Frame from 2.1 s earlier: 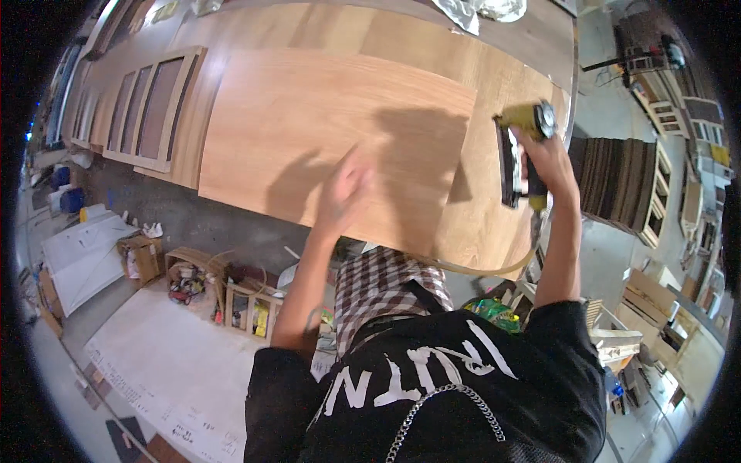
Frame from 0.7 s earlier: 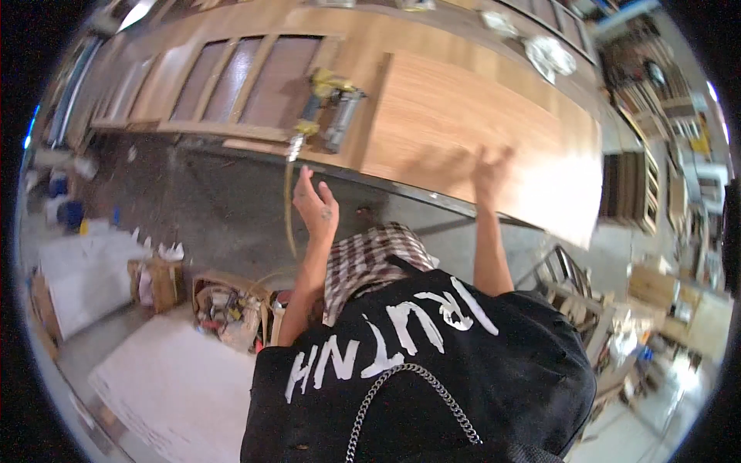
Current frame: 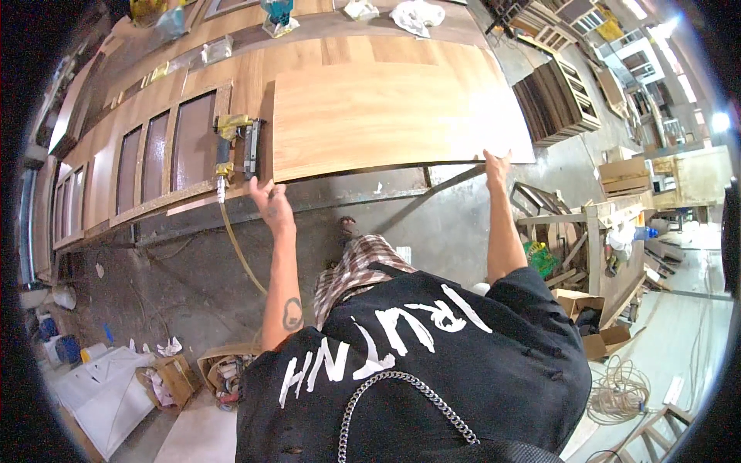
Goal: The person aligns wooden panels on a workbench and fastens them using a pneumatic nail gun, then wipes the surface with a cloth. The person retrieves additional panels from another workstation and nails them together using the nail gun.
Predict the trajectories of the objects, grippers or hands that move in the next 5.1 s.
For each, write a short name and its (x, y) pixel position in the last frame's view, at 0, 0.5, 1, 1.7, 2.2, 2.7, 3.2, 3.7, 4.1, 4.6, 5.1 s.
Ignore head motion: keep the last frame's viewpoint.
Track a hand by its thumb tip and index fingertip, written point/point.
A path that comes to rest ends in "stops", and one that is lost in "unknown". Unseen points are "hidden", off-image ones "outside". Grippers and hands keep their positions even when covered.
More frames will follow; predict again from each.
framed wooden door panel: (396, 118) (395, 99) (379, 66) (422, 96) (420, 91) (413, 88) stops
white cloth: (417, 16) (417, 16) (417, 16) (417, 16) (417, 16) (414, 14) (366, 120) (294, 148) (323, 178) (406, 156) (352, 163)
left hand: (279, 184)/(254, 178) (221, 128)/(230, 104) (189, 86)/(208, 77) (329, 47)/(322, 51) (314, 78)/(313, 81) (293, 157)/(287, 161) (371, 142)/(373, 134) (291, 243)/(303, 232) (290, 267)/(296, 254) (276, 305)/(282, 297) (272, 321)/(276, 312)
right hand: (484, 151)/(510, 148) (529, 139)/(547, 135) (509, 82)/(518, 64) (510, 77)/(511, 87) (477, 68)/(493, 64) (415, 24)/(415, 23) (384, 157)/(368, 120) (307, 159)/(286, 144) (336, 180)/(314, 167) (415, 146)/(422, 131) (335, 175)/(353, 152)

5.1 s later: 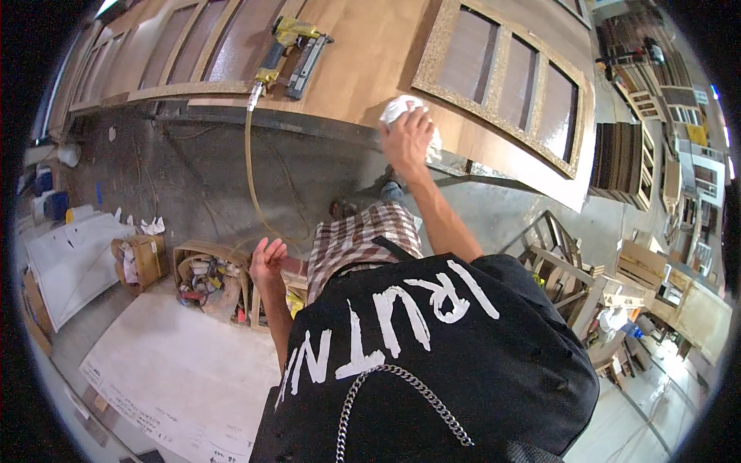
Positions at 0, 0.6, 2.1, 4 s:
yellow pneumatic nail gun: (292, 54) (292, 54) (328, 43) hidden
white cloth: (409, 123) (358, 149) hidden hidden
left hand: (258, 247)/(265, 238) (243, 227)/(259, 215) (224, 345)/(230, 341) (59, 151)/(61, 155)
right hand: (384, 124)/(414, 110) (365, 130)/(360, 126) (341, 20)/(341, 26) unknown

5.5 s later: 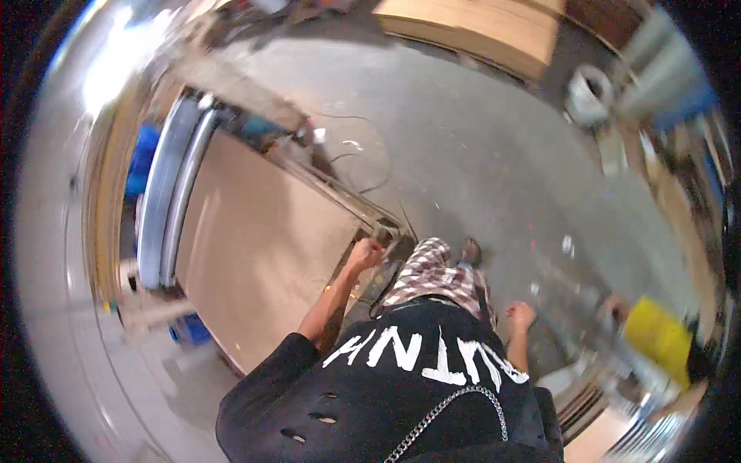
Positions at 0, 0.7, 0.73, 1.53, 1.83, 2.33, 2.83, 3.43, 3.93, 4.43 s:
thin brown-backed veneer sheet: hidden hidden hidden (229, 90) (229, 90) (229, 90) (229, 90) (233, 92) (236, 88) (203, 87)
left hand: (384, 250)/(379, 256) (357, 117)/(361, 126) (351, 108)/(354, 117) (300, 50)/(304, 54) outside (193, 17)/(194, 17) (188, 60)/(189, 61) (237, 76)/(244, 74) (241, 71)/(248, 64) (202, 74)/(204, 76)
right hand: (517, 303)/(512, 304) (498, 112)/(502, 116) (499, 110)/(502, 112) outside outside (197, 9)/(189, 12) (184, 56)/(177, 64) (221, 100)/(220, 104) (219, 98)/(218, 104) (199, 92)/(203, 94)

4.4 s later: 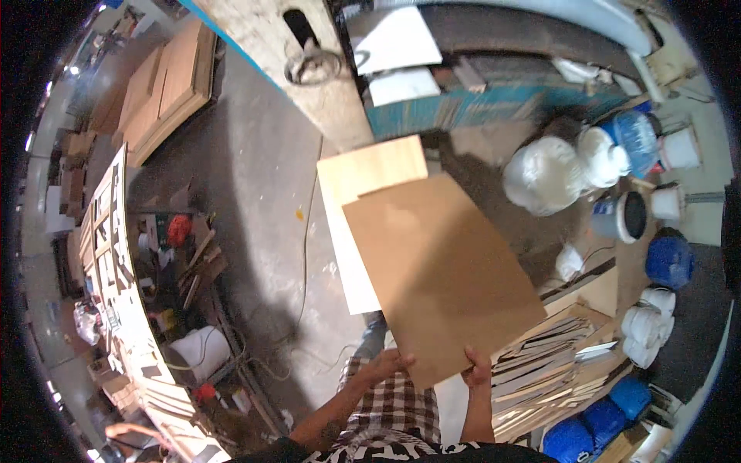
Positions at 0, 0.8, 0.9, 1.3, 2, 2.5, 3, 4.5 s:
thin brown-backed veneer sheet: (440, 275) (527, 111) (521, 102) (512, 75) (508, 23) (508, 23) hidden hidden
thin brown-backed veneer sheet: (359, 179) (359, 179) (359, 179) (359, 179) (400, 217) (401, 220) (384, 309) (683, 113)
thin brown-backed veneer sheet: hidden hidden hidden hidden hidden hidden (403, 271) (604, 104)
left hand: (408, 355)/(414, 354) (376, 388)/(380, 387) (383, 389)/(386, 388) (407, 371)/(409, 370) (391, 296)/(363, 300) (396, 295)/(375, 295) (450, 375)/(447, 363) (627, 190)/(620, 218)
right hand: (469, 350)/(466, 338) (542, 209)/(535, 198) (537, 190)/(530, 182) (537, 122)/(529, 116) (463, 280)/(466, 277) (474, 265)/(478, 266) (477, 293)/(474, 275) (674, 170)/(671, 183)

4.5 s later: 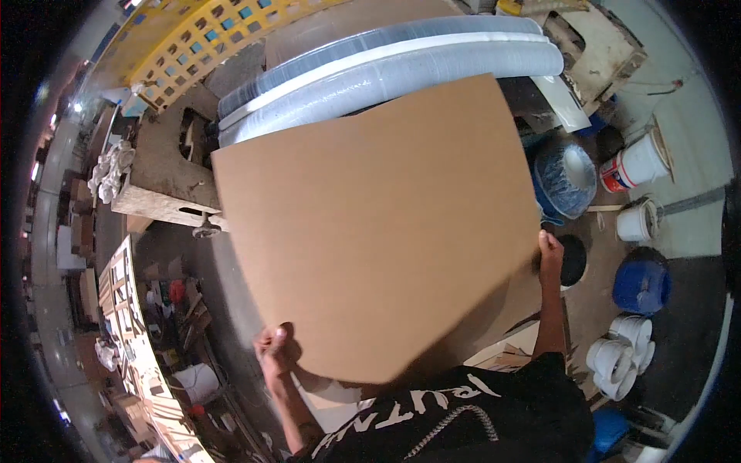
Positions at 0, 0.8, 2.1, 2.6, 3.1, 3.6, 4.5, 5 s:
thin brown-backed veneer sheet: (469, 197) (485, 193) (482, 100) stops
thin brown-backed veneer sheet: (318, 249) (272, 309) (294, 264) (374, 289) (369, 212) (358, 187) (363, 182) (381, 183)
left hand: (279, 330)/(282, 343) (233, 383)/(238, 380) (250, 332)/(261, 338) (297, 301)/(318, 297) (294, 407)/(299, 409) (295, 420)/(300, 421) (185, 400)/(190, 403) (164, 307)/(167, 307)
right hand: (542, 232)/(540, 247) (553, 176)/(554, 186) (436, 282)/(424, 292) (420, 364)/(421, 355) (400, 282)/(395, 273) (388, 248)/(387, 240) (383, 246)/(384, 242) (374, 261)/(393, 256)

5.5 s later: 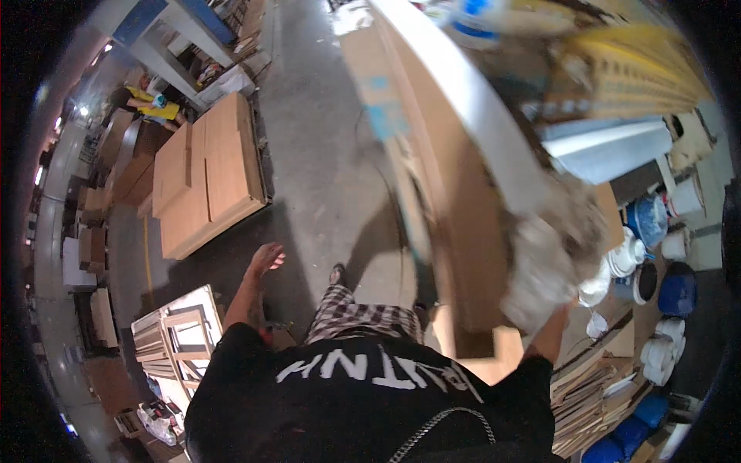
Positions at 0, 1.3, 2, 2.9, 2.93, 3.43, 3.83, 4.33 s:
thin brown-backed veneer sheet: (607, 214) (476, 89) (425, 31) (349, 8) (351, 10) (350, 11) (336, 11) (320, 9)
left hand: (255, 265)/(255, 268) (219, 114)/(224, 122) (311, 23)/(313, 31) (329, 9)/(334, 12) (329, 9)/(334, 12) outside/(322, 0) (306, 10)/(307, 11) (293, 11)/(294, 11)
right hand: (544, 273)/(545, 273) (466, 119)/(472, 121) (412, 44)/(422, 46) (335, 17)/(345, 19) (334, 20)/(344, 21) (420, 123)/(421, 126) (436, 133)/(439, 137) (437, 149)/(451, 154)

